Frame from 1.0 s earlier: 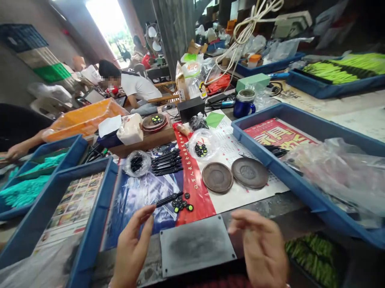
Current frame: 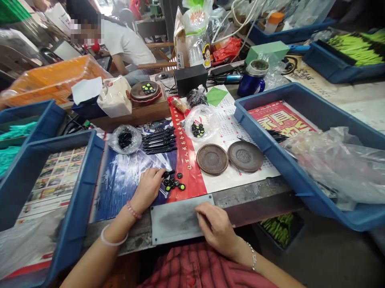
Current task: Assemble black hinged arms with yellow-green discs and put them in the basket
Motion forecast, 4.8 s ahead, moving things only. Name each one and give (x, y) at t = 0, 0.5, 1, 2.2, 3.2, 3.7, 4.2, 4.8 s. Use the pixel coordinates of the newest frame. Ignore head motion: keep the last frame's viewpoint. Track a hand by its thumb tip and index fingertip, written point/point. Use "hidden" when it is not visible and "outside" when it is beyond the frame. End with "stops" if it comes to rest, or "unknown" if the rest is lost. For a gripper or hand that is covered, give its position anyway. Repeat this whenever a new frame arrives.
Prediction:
black hinged compass arms: (168, 173) (161, 200) (179, 229) hidden (164, 242) (166, 250) (158, 243) (165, 252)
left hand: (161, 177)/(166, 170) (164, 202)/(169, 196) (178, 237)/(184, 227) unknown
right hand: (200, 214)/(194, 213) (190, 206)/(186, 198) (184, 223)/(181, 222) (189, 209)/(186, 207) (254, 200)/(237, 189) unknown

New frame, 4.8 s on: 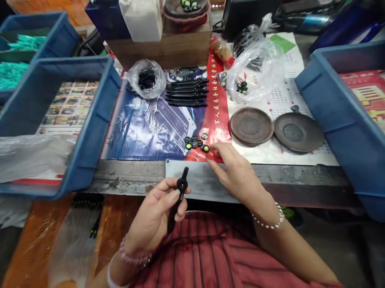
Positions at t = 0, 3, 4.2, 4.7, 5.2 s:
black hinged compass arms: (177, 202) (185, 200) (194, 193) hidden hidden
yellow-green disc with black rim: (206, 148) (206, 148) (209, 176) hidden hidden
left hand: (180, 189)/(182, 184) (190, 186)/(192, 182) (199, 181)/(201, 178) unknown
right hand: (211, 158)/(208, 148) (285, 135)/(272, 120) (212, 178)/(209, 177) unknown

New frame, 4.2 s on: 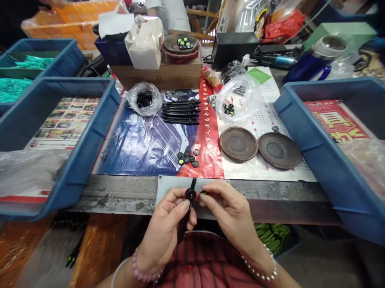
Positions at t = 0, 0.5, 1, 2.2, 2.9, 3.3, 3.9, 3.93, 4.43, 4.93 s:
black hinged compass arms: (186, 211) hidden hidden (198, 218) (198, 222) (195, 216) (196, 216) (196, 214) (195, 217) (195, 211)
yellow-green disc with black rim: (201, 194) hidden hidden (205, 218) hidden hidden hidden hidden hidden hidden

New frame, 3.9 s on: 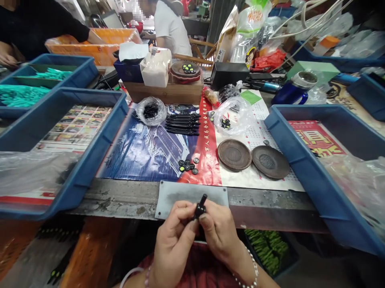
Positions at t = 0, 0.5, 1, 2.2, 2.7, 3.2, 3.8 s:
black hinged compass arms: (197, 216) (196, 218) (196, 213) (188, 218) (184, 217) (186, 213) (202, 213)
left hand: (195, 223)/(197, 210) (193, 224)/(193, 210) (189, 223)/(191, 211) (184, 223)/(184, 210) (181, 221)/(181, 208) (184, 217)/(184, 206) (195, 225)/(196, 213)
right hand: (208, 210)/(199, 218) (201, 207)/(226, 179) (198, 208)/(198, 220) unknown

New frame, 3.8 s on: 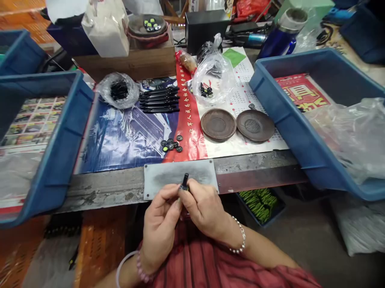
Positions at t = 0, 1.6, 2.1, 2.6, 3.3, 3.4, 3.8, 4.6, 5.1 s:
black hinged compass arms: (183, 189) hidden hidden (178, 196) (162, 195) (163, 196) (159, 197) (163, 202) (163, 206)
yellow-green disc with black rim: hidden hidden hidden hidden (158, 184) (159, 185) (151, 182) (163, 187) (162, 192)

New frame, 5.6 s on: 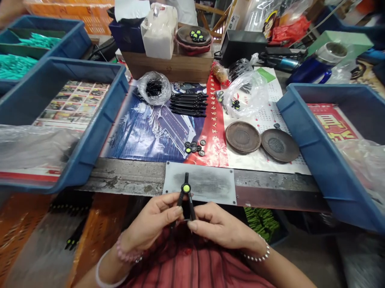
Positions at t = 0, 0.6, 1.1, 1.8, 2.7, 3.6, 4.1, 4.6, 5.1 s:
black hinged compass arms: (186, 204) (180, 206) (189, 202) (190, 197) (181, 203) (175, 209) (172, 217) (169, 209) (163, 225)
yellow-green disc with black rim: (186, 188) (178, 193) hidden hidden (180, 188) (173, 192) (171, 198) (170, 189) (168, 202)
left hand: (184, 210)/(192, 196) (186, 208)/(190, 197) (183, 213)/(194, 194) (185, 210)/(197, 196) (186, 208)/(191, 196) (180, 217)/(186, 204) (152, 247)/(181, 203) (173, 220)/(179, 203) (168, 226)/(180, 204)
right hand: (188, 225)/(201, 234) (182, 216)/(192, 226) (183, 207)/(192, 206) (186, 198)/(192, 203) (181, 224)/(192, 233) (176, 232)/(196, 236) (182, 237)/(196, 243) (169, 229)/(180, 242) (181, 201)/(186, 209)

